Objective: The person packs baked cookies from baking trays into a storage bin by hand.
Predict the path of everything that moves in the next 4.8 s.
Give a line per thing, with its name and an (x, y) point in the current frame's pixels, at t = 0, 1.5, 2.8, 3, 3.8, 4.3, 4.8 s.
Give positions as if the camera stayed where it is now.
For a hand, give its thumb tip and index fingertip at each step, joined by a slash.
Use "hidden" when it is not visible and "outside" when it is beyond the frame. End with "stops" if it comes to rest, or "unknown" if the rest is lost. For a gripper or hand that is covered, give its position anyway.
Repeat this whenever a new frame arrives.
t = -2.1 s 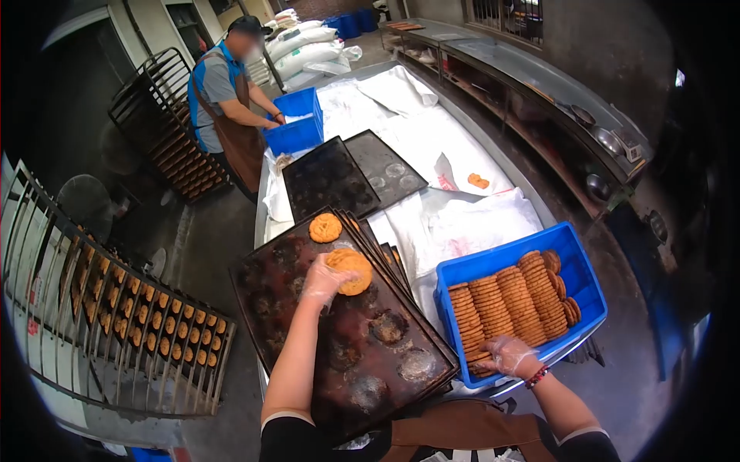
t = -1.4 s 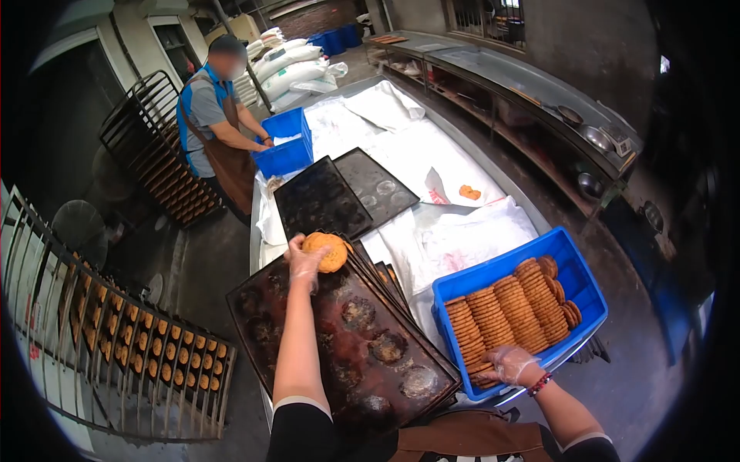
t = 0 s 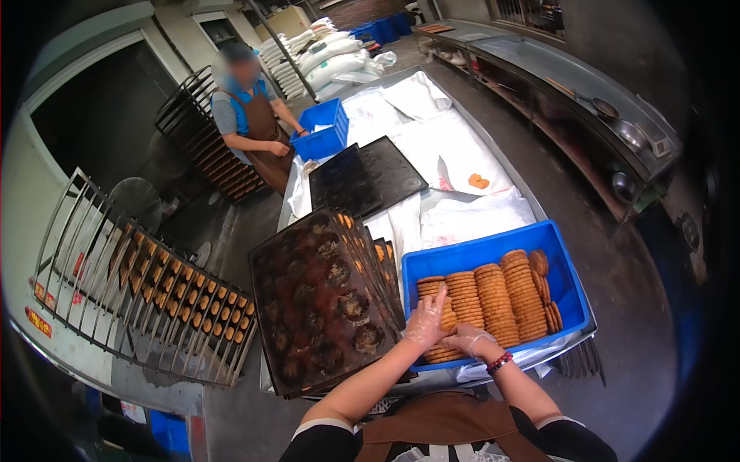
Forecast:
left hand: (446, 332)/(442, 286) (434, 345)/(439, 302) (449, 340)/(440, 306) (452, 339)/(439, 302) (452, 337)/(437, 300) (448, 332)/(437, 301) (414, 341)/(411, 334)
right hand: (439, 344)/(447, 346) (452, 305)/(442, 309) (458, 296)/(450, 308) (446, 299)/(436, 307) (453, 300)/(443, 311) (449, 302)/(444, 312) (457, 299)/(450, 305)

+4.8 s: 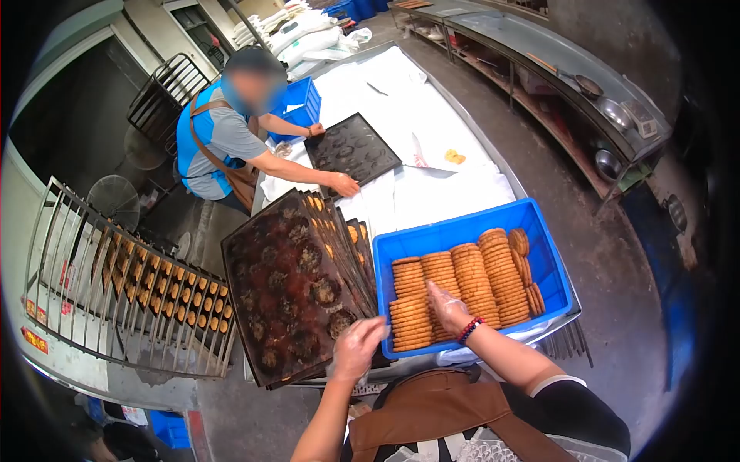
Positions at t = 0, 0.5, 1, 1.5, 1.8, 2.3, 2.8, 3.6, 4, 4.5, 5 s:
dark baking tray: (289, 289) (289, 290) (292, 291) (291, 294) (283, 293) (288, 267) (538, 215) (609, 294) (589, 307) (588, 313) (583, 302)
left hand: (384, 330)/(382, 323) (322, 384)/(327, 384) (327, 384)/(330, 381) (313, 366)/(335, 365) (285, 359)/(301, 348) (275, 351)/(283, 345) (453, 302)/(452, 274) (489, 314)/(492, 303) (515, 319)/(510, 305) (530, 306)/(526, 296) (506, 316)/(514, 304)
right hand: (433, 282)/(426, 287) (347, 361)/(343, 350) (357, 347)/(357, 344) (348, 346)/(346, 342) (336, 346)/(335, 339) (331, 352)/(332, 341) (516, 344)/(526, 342) (616, 313)/(615, 309) (590, 326)/(589, 321) (584, 335)/(582, 335) (584, 326)/(590, 310)

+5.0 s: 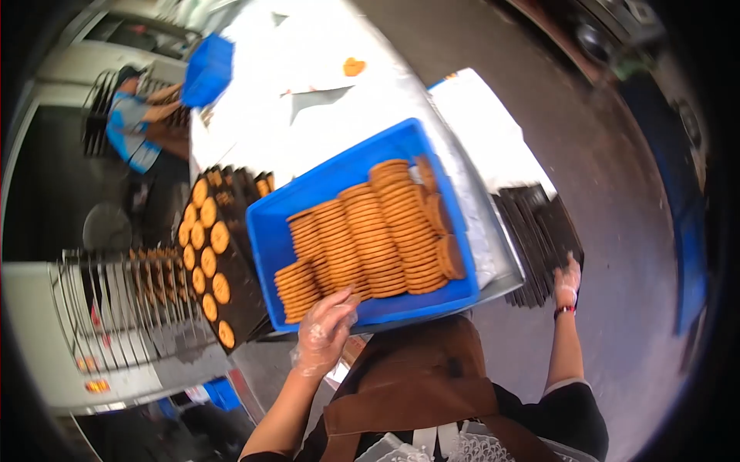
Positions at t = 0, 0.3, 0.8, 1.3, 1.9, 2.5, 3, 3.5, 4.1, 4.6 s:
dark baking tray: (560, 237) (539, 241) hidden hidden hidden hidden hidden hidden hidden hidden
stack of round cookies: (227, 335) (227, 335) (223, 334) (207, 309) (206, 315) (199, 285) (188, 283) (203, 271) (182, 269) (189, 256)
stack of round cookies: (221, 289) (221, 289) (221, 289) (221, 289) (221, 289) (218, 290) (220, 281) (219, 249) (213, 232) (234, 196)
left hand: (347, 318)/(352, 307) (237, 330)/(222, 317) (233, 342)/(209, 330) (214, 325)/(207, 315) (211, 326)/(201, 309) (201, 289)/(191, 277) (186, 285)/(187, 272) (208, 279)/(196, 263) (177, 264)/(181, 260) (185, 255)/(183, 253)
right hand: (560, 270)/(570, 250) (554, 251)/(563, 237) (356, 287)/(353, 276) (277, 307)/(277, 295) (415, 311)/(426, 298) (217, 305)/(209, 279) (215, 287)/(214, 275) (214, 256)/(214, 241) (206, 242)/(207, 228) (232, 205)/(224, 185)

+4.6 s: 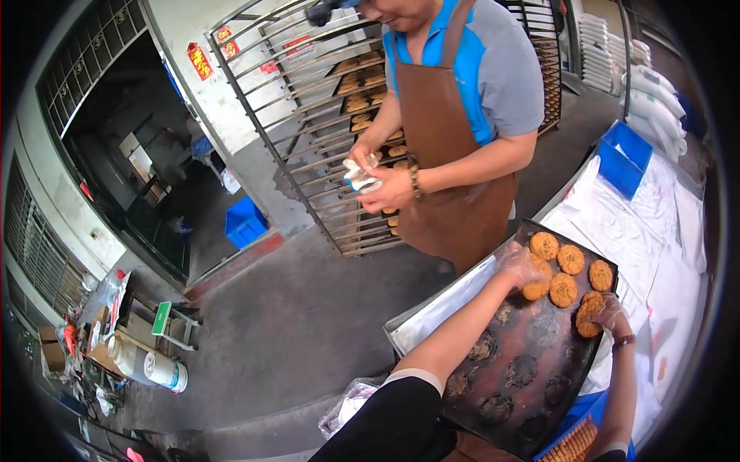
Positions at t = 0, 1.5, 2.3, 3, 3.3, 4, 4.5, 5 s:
stack of round cookies: (534, 278) (511, 329) (562, 353) (599, 436) (594, 433) (585, 428) (586, 427) hidden
stack of round cookies: (591, 314) (552, 303) (590, 432) (581, 449) (581, 449) hidden hidden hidden
left hand: (543, 280)/(527, 257) (520, 330)/(513, 310) (568, 362)/(569, 321) (588, 443)/(613, 423) (584, 436)/(607, 418) (589, 434)/(598, 414) (591, 437)/(597, 415) unknown
right hand: (587, 320)/(599, 296) (554, 306)/(567, 284) (584, 442)/(598, 429) (595, 442)/(588, 434) (606, 441)/(593, 429) unknown

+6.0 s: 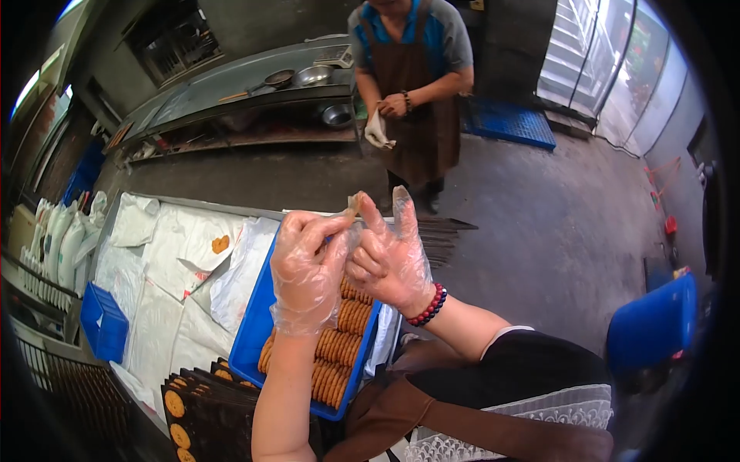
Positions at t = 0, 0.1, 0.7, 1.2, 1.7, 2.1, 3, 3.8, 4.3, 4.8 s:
small stack of round cookies: (186, 456) (186, 456) (186, 456) (186, 456) (186, 456) (186, 456) (186, 456) (186, 456) (181, 458) (180, 428)
left hand: (339, 237)/(346, 218) (351, 241)/(348, 232) (355, 247)/(352, 241) (338, 246)/(335, 239) (358, 302)/(339, 286) (309, 305)/(308, 303) (313, 302)/(308, 301) (185, 443)/(183, 455) (192, 459)/outside (174, 426)/(174, 427)
right hand: (409, 202)/(358, 192) (422, 199)/(372, 187) (411, 200)/(360, 192) (404, 197)/(349, 193) (329, 197)/(320, 193) (272, 248)/(271, 232) (291, 284)/(285, 266) (283, 389)/(277, 387) (292, 392)/(284, 390) (286, 395)/(277, 393)

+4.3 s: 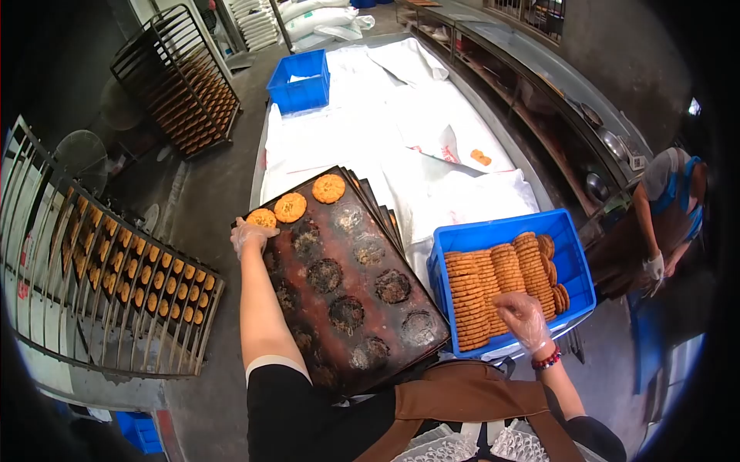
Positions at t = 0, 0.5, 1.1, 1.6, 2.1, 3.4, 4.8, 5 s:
small stack of round cookies: (261, 219) (295, 204) (321, 183) (350, 184) (470, 225) (468, 247) hidden hidden
left hand: (274, 233)/(237, 220) (297, 198)/(289, 197) (321, 174)/(318, 175) (356, 188)/(339, 163) (474, 239)/(469, 215) (471, 261)/(459, 229) (391, 290)/(388, 285) (351, 370)/(363, 367)
right hand: (502, 310)/(499, 302) (502, 308)/(501, 299) (528, 319)/(530, 310) (531, 312)/(530, 303) (476, 256)/(469, 248) (490, 231)/(474, 246) (481, 273)/(481, 254) (438, 354)/(431, 349)

